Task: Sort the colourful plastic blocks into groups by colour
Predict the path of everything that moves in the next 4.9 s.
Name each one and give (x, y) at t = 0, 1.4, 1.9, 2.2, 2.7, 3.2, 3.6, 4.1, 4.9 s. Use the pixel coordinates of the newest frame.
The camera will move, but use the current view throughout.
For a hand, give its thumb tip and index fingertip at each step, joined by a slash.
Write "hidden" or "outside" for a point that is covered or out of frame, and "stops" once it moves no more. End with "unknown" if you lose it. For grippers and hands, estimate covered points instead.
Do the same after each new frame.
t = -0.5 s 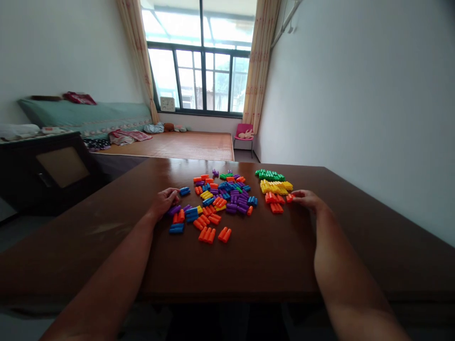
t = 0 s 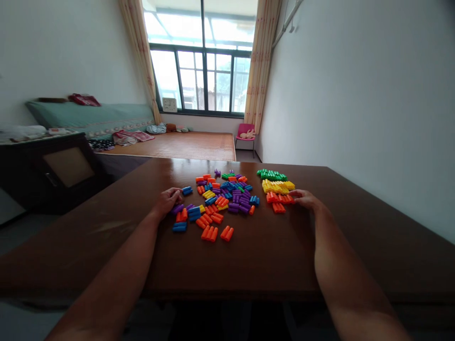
orange plastic block: (207, 177) (215, 170) (270, 175) (302, 188) (301, 199) (284, 193) (286, 196) (290, 201) (290, 201)
right hand: (294, 200)/(289, 194) (213, 176)/(213, 170) (273, 177)/(272, 177) (303, 186)/(306, 187) (301, 200)/(299, 194) (281, 198)/(280, 190) (279, 196)/(280, 189) (239, 195)/(236, 192) (218, 187)/(218, 185)

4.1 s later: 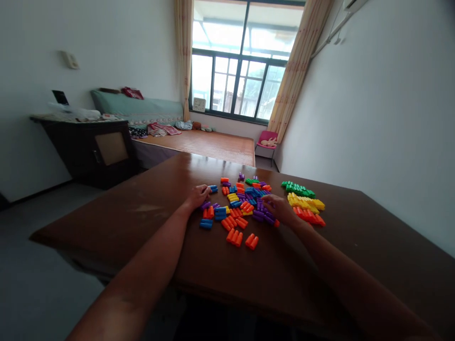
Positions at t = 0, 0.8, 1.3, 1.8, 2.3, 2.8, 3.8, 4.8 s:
orange plastic block: (240, 191) (240, 191) (239, 185) (336, 209) (329, 219) stops
orange plastic block: (240, 186) (240, 186) (240, 186) (240, 186) (240, 186) (240, 186) (260, 178) (323, 213)
right hand: (265, 202)/(262, 198) (243, 190)/(243, 188) (239, 191)/(236, 184) (332, 214)/(330, 205) (326, 224)/(322, 212) (295, 199)/(290, 193) (259, 185)/(258, 174) (323, 216)/(315, 207)

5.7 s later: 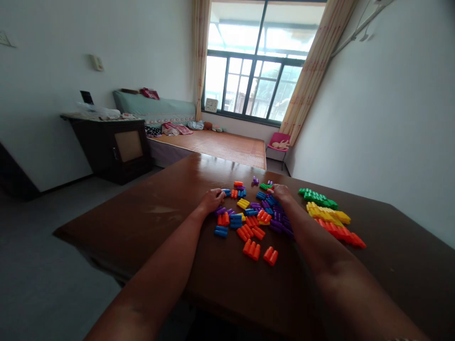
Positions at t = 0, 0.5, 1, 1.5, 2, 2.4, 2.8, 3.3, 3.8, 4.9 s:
orange plastic block: (272, 189) (316, 192) (361, 233) (359, 232) (361, 235) stops
orange plastic block: (284, 193) (284, 193) (284, 193) (284, 193) (284, 193) (284, 193) (282, 192) (290, 188) (384, 219) (345, 243)
right hand: (269, 190)/(271, 190) (317, 198)/(315, 189) (360, 238)/(358, 226) (357, 238)/(353, 227) (356, 235)/(354, 227) (363, 218)/(360, 212) (285, 193)/(284, 190) (288, 191)/(289, 184) (386, 226)/(386, 220) (350, 249)/(355, 249)

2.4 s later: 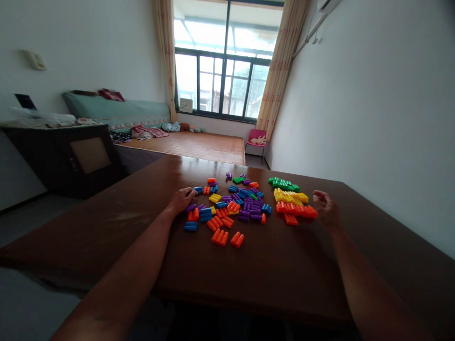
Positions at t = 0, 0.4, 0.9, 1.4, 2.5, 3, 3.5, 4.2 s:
orange plastic block: (255, 185) (253, 185) (258, 180) (329, 195) (302, 220) stops
orange plastic block: (234, 207) (234, 207) (234, 207) (234, 207) (234, 207) (234, 207) (287, 198) (311, 221)
right hand: (313, 197)/(313, 192) (254, 184)/(254, 182) (256, 183)/(257, 176) (329, 200)/(331, 196) (305, 224)/(310, 223) (241, 214)/(232, 208) (287, 200)/(285, 192) (309, 226)/(316, 224)

